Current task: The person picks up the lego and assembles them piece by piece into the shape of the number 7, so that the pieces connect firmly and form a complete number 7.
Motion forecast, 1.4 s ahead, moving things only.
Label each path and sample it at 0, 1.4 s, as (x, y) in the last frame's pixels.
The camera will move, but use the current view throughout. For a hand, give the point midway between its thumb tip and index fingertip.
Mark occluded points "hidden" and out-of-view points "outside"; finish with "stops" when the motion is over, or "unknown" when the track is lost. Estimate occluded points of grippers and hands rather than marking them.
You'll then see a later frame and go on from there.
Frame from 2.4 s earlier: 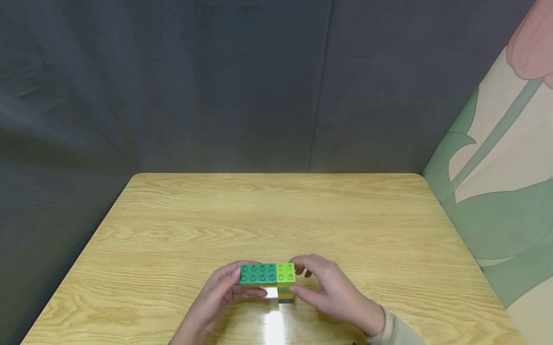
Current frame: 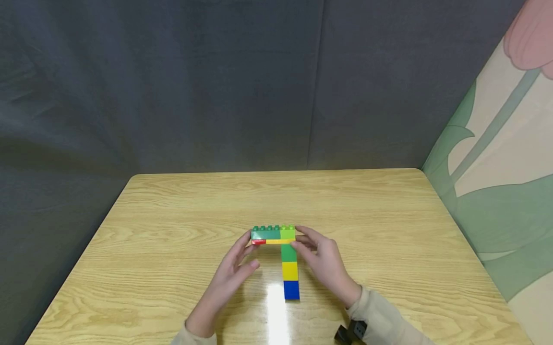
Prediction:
left hand: (261, 244) (272, 241)

